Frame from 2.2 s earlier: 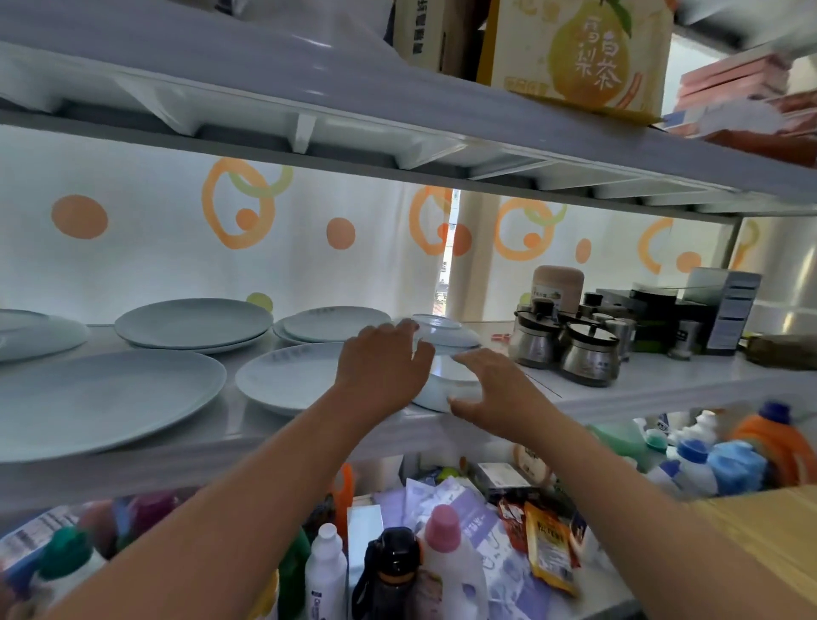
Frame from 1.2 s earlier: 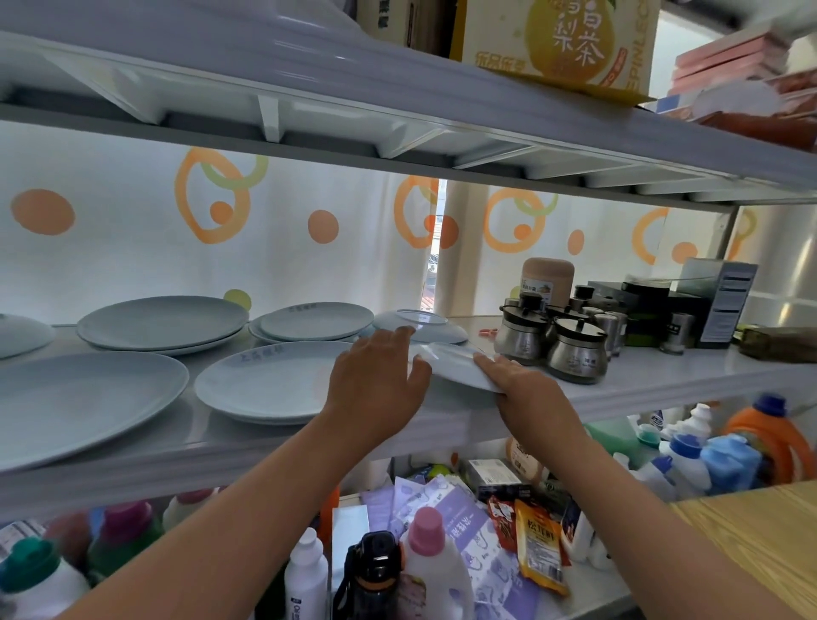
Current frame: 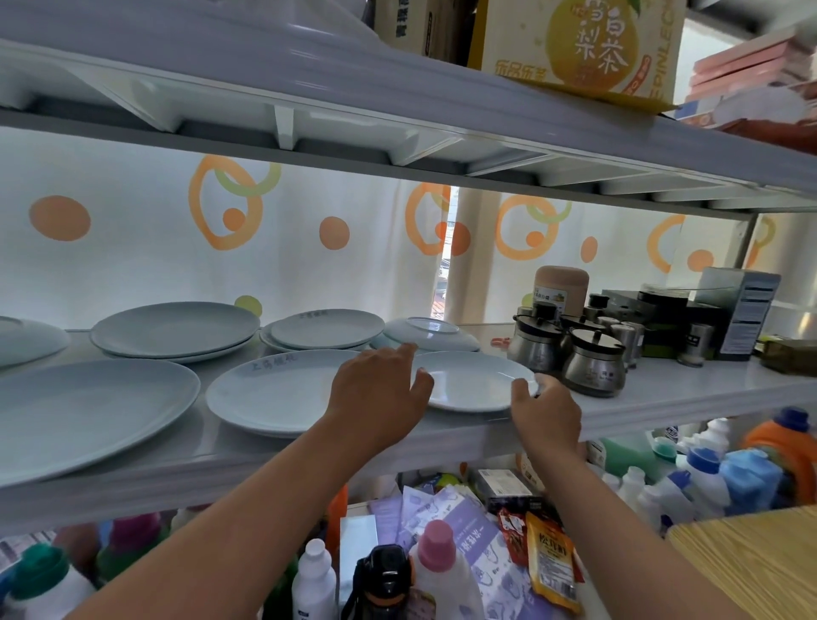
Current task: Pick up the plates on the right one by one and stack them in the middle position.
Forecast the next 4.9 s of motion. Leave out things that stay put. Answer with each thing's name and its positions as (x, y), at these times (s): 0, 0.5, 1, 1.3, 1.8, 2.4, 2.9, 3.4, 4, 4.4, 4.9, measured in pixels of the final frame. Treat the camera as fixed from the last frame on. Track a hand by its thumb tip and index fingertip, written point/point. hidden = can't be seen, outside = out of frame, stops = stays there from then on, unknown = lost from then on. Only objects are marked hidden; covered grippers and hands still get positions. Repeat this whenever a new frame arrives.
pale blue plate: (467, 381) (454, 399) stops
pale blue plate: (431, 334) (431, 334) (431, 334) (431, 334) (431, 334) (424, 323) (423, 296) (465, 266) (485, 366) (481, 376) (461, 385)
left hand: (426, 360)/(415, 333) (428, 359)/(417, 341) (415, 331)/(406, 320) (398, 318)/(392, 311) (375, 326)/(371, 320) (370, 321)/(368, 311) (380, 316)/(375, 305) (403, 318)/(398, 301) (403, 343)/(411, 320) stops
right hand: (522, 374)/(533, 372) (514, 370)/(515, 389) (431, 343)/(436, 327) (418, 334)/(421, 313) (406, 345)/(406, 323) (413, 333)/(409, 327) (453, 302)/(448, 292) (504, 283)/(495, 290) (529, 374)/(529, 374) (526, 379)/(526, 397) (496, 348)/(507, 343)

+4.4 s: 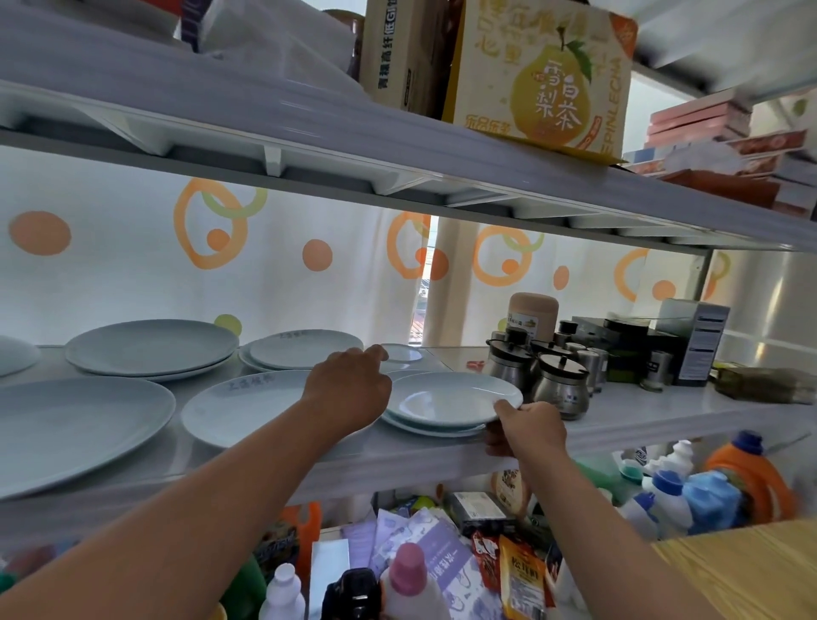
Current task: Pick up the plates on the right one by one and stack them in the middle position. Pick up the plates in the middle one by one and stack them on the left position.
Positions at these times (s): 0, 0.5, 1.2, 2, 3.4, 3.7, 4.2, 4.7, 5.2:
pale blue plate: (453, 399) (434, 410) stops
pale blue plate: (406, 359) (406, 359) (406, 359) (358, 361) (411, 289) (434, 325) (438, 374) (422, 384) (420, 389)
left hand: (378, 369)/(384, 347) (378, 367)/(384, 347) (345, 347)/(345, 338) (336, 348)/(336, 341) (351, 341)/(353, 324) (364, 357)/(368, 335) (359, 366)/(361, 343) (330, 369)/(332, 351) (315, 370)/(319, 357)
right hand: (495, 402)/(495, 419) (466, 372)/(477, 367) (376, 364)/(384, 344) (361, 381)/(366, 359) (460, 287)/(460, 265) (470, 352)/(476, 330) (470, 392)/(482, 379) (456, 379)/(462, 385) (407, 376)/(410, 392)

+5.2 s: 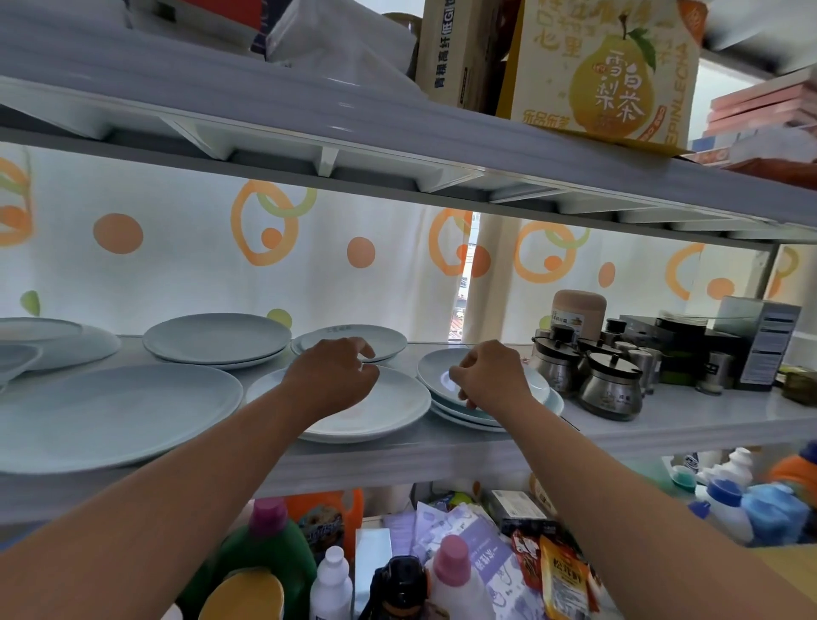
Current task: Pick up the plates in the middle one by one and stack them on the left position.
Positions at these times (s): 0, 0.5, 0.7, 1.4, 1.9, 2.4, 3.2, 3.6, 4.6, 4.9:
pale blue patterned plate: (345, 403) (345, 403) (339, 400) (365, 368) (313, 320) (138, 313) outside outside outside outside
left hand: (371, 361)/(373, 350) (319, 366)/(321, 362) (309, 366)/(313, 362) (300, 362)/(288, 335) (253, 336)/(267, 344) (33, 338)/(65, 331) outside outside (174, 337)/(167, 313) (279, 362)/(272, 343)
right hand: (458, 370)/(461, 386) (391, 420)/(393, 408) (396, 422)/(390, 406) (423, 345)/(408, 347) (375, 332)/(361, 318) (217, 306)/(204, 304) (63, 325)/(38, 316) (26, 335)/outside (281, 354)/(269, 343) (369, 415)/(342, 398)

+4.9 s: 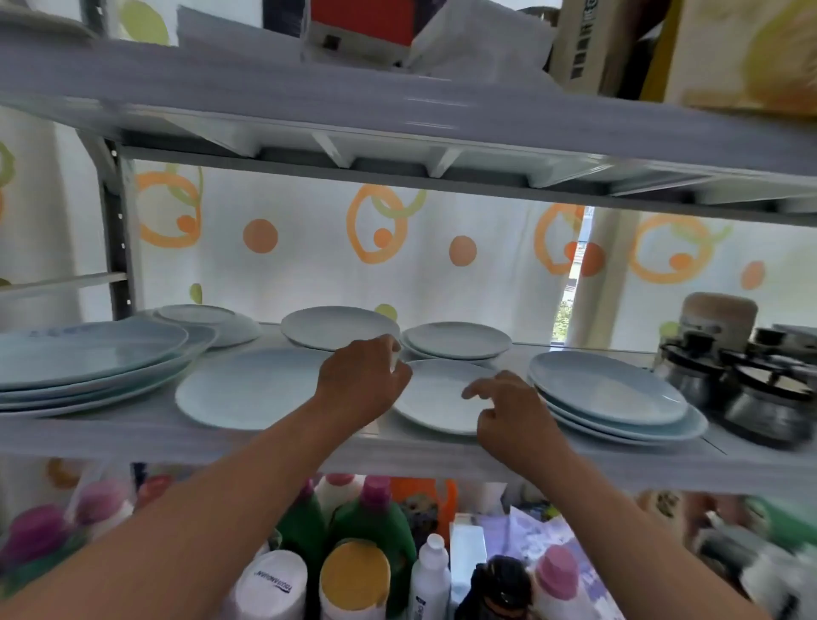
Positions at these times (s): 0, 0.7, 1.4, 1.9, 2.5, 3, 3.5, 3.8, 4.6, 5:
pale blue plate: (449, 396) (474, 390) (555, 357) (615, 383) (601, 386) stops
pale blue patterned plate: (457, 339) (457, 339) (457, 339) (457, 339) (457, 339) (457, 339) (457, 339) (457, 339) (461, 329) (489, 317)
left hand: (407, 352)/(398, 335) (433, 364)/(429, 355) (488, 343)/(489, 342) (455, 359)/(456, 368) (451, 363)/(452, 370) (448, 324)/(450, 328) (429, 323)/(430, 329) (431, 333)/(434, 339) (429, 335)/(432, 341) (434, 316)/(439, 318)
right hand: (489, 410)/(461, 391) (490, 409)/(488, 416) (581, 385)/(583, 383) (648, 420)/(645, 421) (666, 446)/(634, 402) (479, 380)/(468, 367) (470, 345)/(467, 353) (473, 346)/(471, 360) (485, 341)/(485, 342) (529, 327)/(523, 321)

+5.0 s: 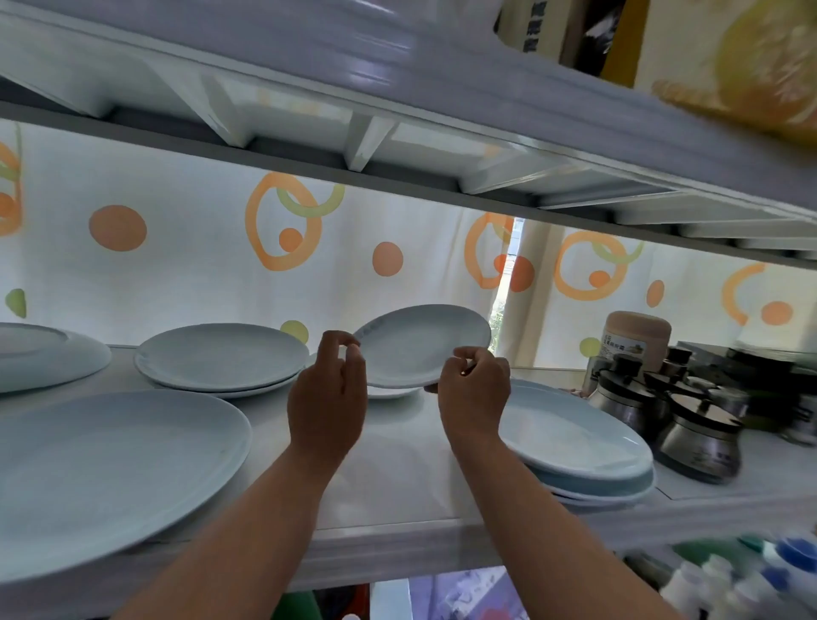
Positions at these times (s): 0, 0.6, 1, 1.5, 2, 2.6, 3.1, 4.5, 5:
pale blue patterned plate: (419, 345) (544, 383) (538, 395) (532, 408) (548, 430) stops
pale blue plate: (389, 391) (389, 391) (389, 391) (389, 391) (389, 391) (389, 391) (389, 391) (479, 343) (612, 406)
left hand: (348, 348)/(356, 349) (447, 351)/(472, 366) (441, 369)/(463, 380) (430, 371)/(450, 386) (356, 356)/(366, 368) (351, 363)/(369, 363) (355, 371)/(373, 371) (405, 334)/(433, 336) (524, 378)/(552, 383)
right hand: (466, 358)/(458, 350) (598, 395)/(586, 397) (584, 409)/(586, 424) (567, 396)/(565, 407) (427, 390)/(423, 376) (391, 384)/(380, 398) (396, 383)/(395, 383) (537, 336)/(524, 338) (672, 412)/(660, 402)

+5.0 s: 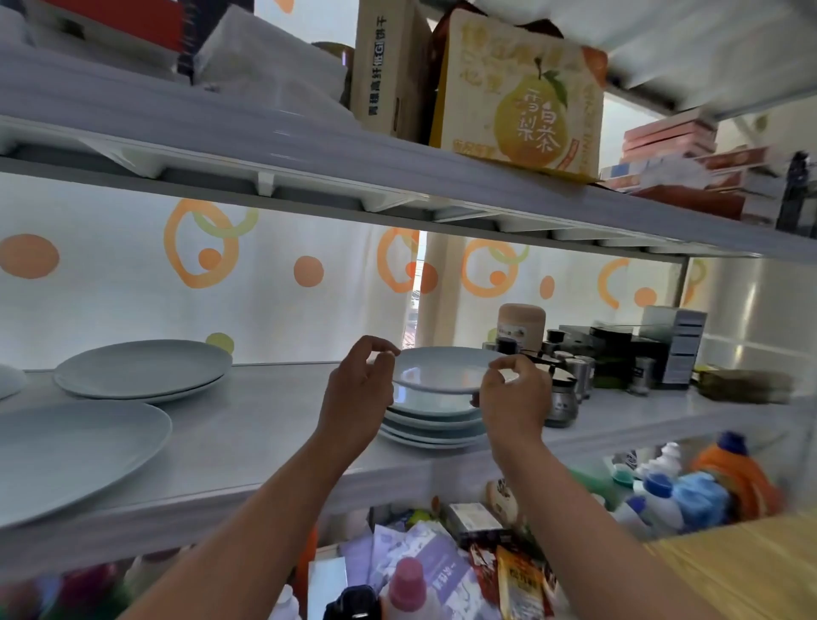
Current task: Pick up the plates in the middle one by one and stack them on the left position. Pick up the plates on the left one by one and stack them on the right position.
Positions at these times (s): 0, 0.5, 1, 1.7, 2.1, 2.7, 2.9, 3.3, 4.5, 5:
pale blue plate: (447, 368) (437, 384) (406, 385) (406, 385) (406, 385) (406, 385) (406, 385) (406, 385) hidden hidden
large pale blue plate: (57, 454) (57, 454) (57, 454) (57, 454) (57, 454) (47, 457) (61, 440) (105, 371) outside outside
left hand: (383, 354)/(401, 355) (381, 365)/(392, 365) (367, 366)/(378, 372) (209, 351)/(217, 359) (1, 387)/(28, 404) outside outside outside outside outside
right hand: (495, 370)/(484, 363) (486, 384)/(480, 379) (464, 367)/(466, 369) (249, 388)/(249, 391) (186, 404)/(188, 432) (188, 408)/(181, 429) (197, 390)/(193, 415) (218, 382)/(205, 392) outside (34, 380)/outside

